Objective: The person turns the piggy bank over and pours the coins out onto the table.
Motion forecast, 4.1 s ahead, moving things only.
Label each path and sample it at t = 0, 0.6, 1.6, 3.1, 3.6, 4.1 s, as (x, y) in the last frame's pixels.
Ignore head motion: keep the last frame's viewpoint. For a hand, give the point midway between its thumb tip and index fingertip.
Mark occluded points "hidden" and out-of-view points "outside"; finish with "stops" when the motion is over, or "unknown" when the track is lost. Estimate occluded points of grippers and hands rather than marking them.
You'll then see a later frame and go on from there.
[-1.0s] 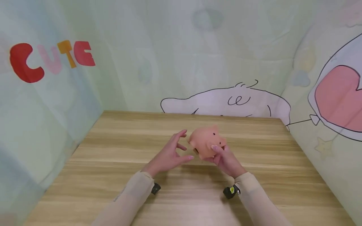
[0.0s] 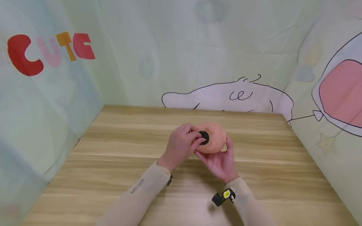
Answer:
pink piggy bank: (211, 138) (211, 139) (212, 139) (208, 143) (205, 147) (202, 148)
round black stopper: (203, 137) (204, 137) (204, 138) (166, 146) (163, 150) (159, 155)
left hand: (196, 138) (196, 138) (196, 137) (157, 146) (167, 146) (190, 138)
right hand: (207, 135) (207, 136) (208, 136) (206, 136) (199, 143) (197, 143)

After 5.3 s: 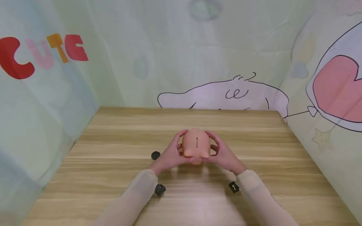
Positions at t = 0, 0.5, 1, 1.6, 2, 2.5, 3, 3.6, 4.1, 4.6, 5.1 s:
right hand: (195, 144) (196, 146) (198, 144) (196, 142) (199, 141) (199, 144) (199, 143) stops

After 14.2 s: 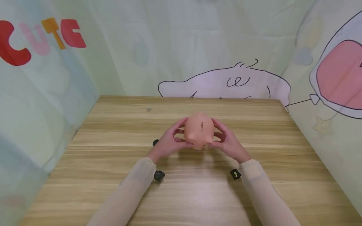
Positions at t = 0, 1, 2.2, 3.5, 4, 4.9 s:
left hand: (184, 130) (184, 125) (183, 131) (183, 135) (182, 137) (185, 132)

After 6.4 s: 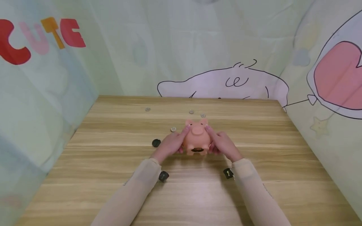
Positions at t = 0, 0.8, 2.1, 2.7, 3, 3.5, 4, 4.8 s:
left hand: (181, 137) (185, 130) (183, 130) (183, 134) (181, 137) (183, 136) (184, 134) (183, 130)

